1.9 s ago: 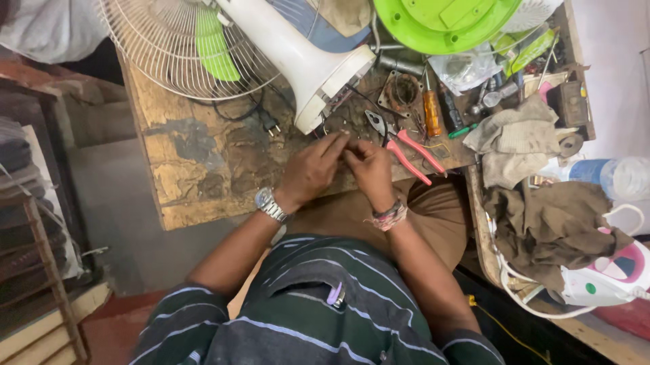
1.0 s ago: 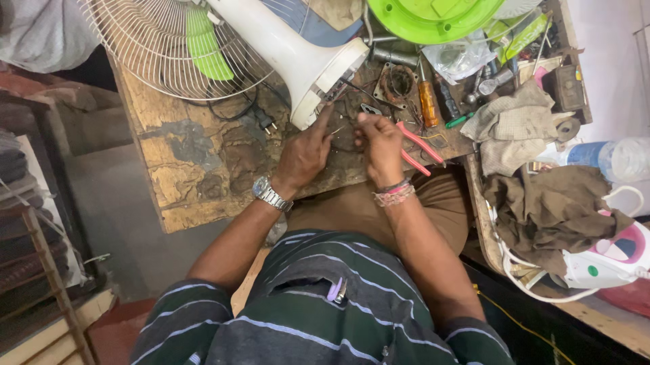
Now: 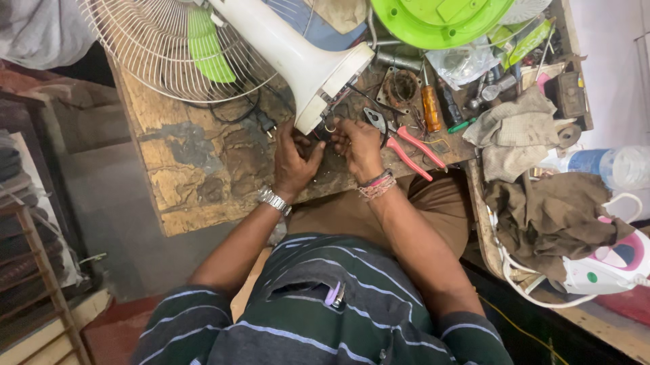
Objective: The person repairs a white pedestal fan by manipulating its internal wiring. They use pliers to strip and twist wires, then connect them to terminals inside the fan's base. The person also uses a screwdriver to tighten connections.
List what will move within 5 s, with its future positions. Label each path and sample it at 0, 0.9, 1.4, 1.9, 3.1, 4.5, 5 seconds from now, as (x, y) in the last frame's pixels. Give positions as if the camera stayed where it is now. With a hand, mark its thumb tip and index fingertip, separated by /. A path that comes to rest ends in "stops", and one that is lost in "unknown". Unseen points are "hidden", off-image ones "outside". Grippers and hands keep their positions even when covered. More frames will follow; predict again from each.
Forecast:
left hand: (323, 146)/(295, 115) (322, 146)/(295, 116) (321, 147)/(293, 119) (320, 146)/(291, 117) (322, 144)/(293, 114) (342, 147)/(340, 122) (345, 145)/(346, 133)
right hand: (340, 121)/(337, 123) (342, 119)/(337, 120) (341, 117)/(335, 118) (338, 113)/(334, 116) (339, 118)/(335, 119) (349, 132)/(347, 128) (360, 135)/(356, 133)

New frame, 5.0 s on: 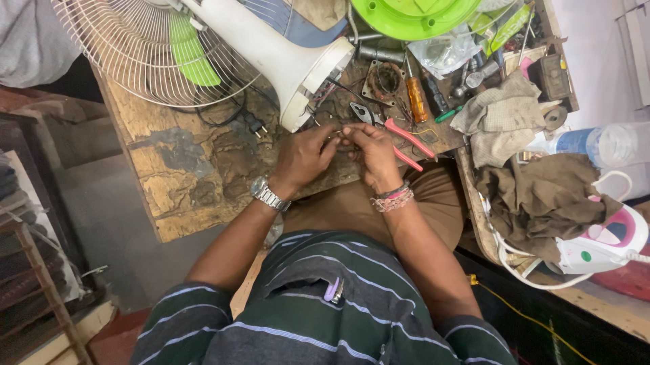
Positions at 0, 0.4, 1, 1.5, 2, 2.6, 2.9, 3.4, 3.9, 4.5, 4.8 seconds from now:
left hand: (336, 141)/(335, 129) (338, 132)/(338, 130) (341, 134)/(341, 131) (340, 133)/(340, 127) (338, 133)/(340, 121) (324, 141)/(323, 130) (294, 144)/(270, 131) (313, 136)/(291, 113) stops
right hand: (350, 131)/(346, 129) (360, 130)/(359, 122) (350, 135)/(351, 123) (350, 134)/(349, 124) (350, 137)/(347, 122) (347, 148)/(352, 146) (331, 139)/(334, 137) (329, 117)/(330, 118) (335, 119)/(334, 114) stops

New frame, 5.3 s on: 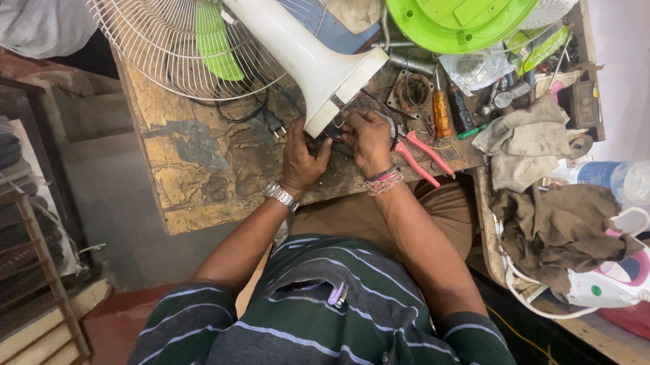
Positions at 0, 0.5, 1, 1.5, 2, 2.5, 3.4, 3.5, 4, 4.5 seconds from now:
right hand: (349, 113)/(350, 112) (347, 112)/(349, 111) (342, 111)/(342, 108) (338, 109)/(343, 103) (338, 110)/(343, 106) (341, 113)/(346, 103) (335, 107)/(345, 100) (342, 108)/(350, 105) (348, 112)/(356, 105) (350, 111)/(354, 105)

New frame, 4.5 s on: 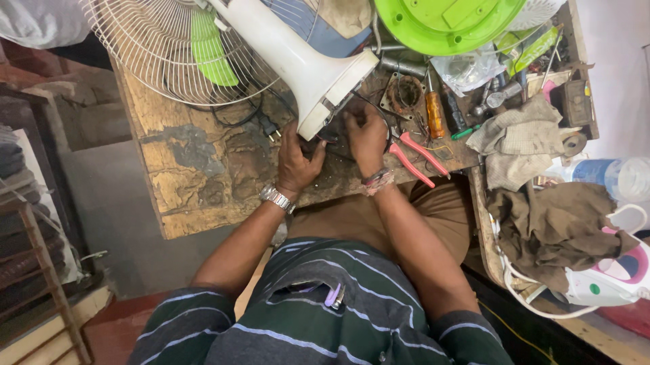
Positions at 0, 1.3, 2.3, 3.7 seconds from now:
left hand: (324, 143)/(300, 116) (325, 143)/(300, 116) (328, 162)/(328, 145) (299, 214)/(305, 206)
right hand: (346, 115)/(350, 109) (347, 116)/(357, 105) (349, 160)/(350, 154) (365, 199)/(370, 180)

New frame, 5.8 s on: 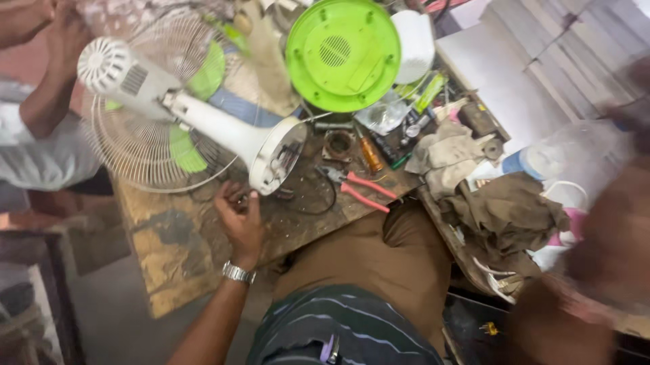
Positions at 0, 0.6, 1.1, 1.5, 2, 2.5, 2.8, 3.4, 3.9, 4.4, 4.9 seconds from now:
white fan with green blades: (208, 120) (211, 114) (186, 98) (197, 104) (197, 102) (202, 104) (187, 88) (172, 87) (179, 101) (177, 103) (181, 111)
white cylindrical plastic cover: (414, 47) (414, 47) (414, 47) (414, 47) (412, 42) (430, 45) (420, 57) (286, 171) (290, 183) stops
left hand: (252, 194)/(228, 182) (263, 181)/(233, 150) (234, 161)/(212, 120) (251, 170)/(226, 128) (248, 184)/(223, 145) (247, 191)/(220, 153) (235, 171)/(205, 128) (217, 162)/(193, 111) (237, 167)/(208, 123) (242, 160)/(210, 119) (232, 163)/(204, 125)

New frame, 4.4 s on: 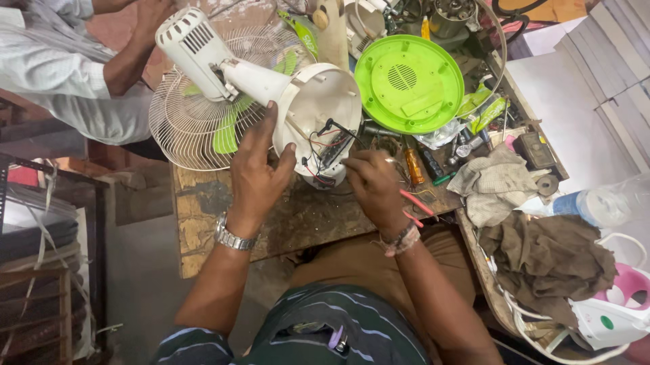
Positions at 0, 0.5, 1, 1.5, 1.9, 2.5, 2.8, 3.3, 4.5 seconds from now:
left hand: (290, 147)/(270, 103) (280, 148)/(263, 108) (293, 154)/(275, 113) (291, 159)/(294, 125) (305, 186)/(314, 162) (316, 175)/(320, 165) (311, 171)/(311, 165) (312, 166)/(310, 163) (320, 177)/(316, 161)
right hand: (351, 164)/(351, 154) (324, 156)/(321, 151) (319, 154)/(319, 152) (331, 182)/(333, 165) (326, 185)/(326, 179) (339, 169)/(337, 167) (345, 161)/(341, 158) (346, 161)/(341, 156) (339, 161)/(348, 154)

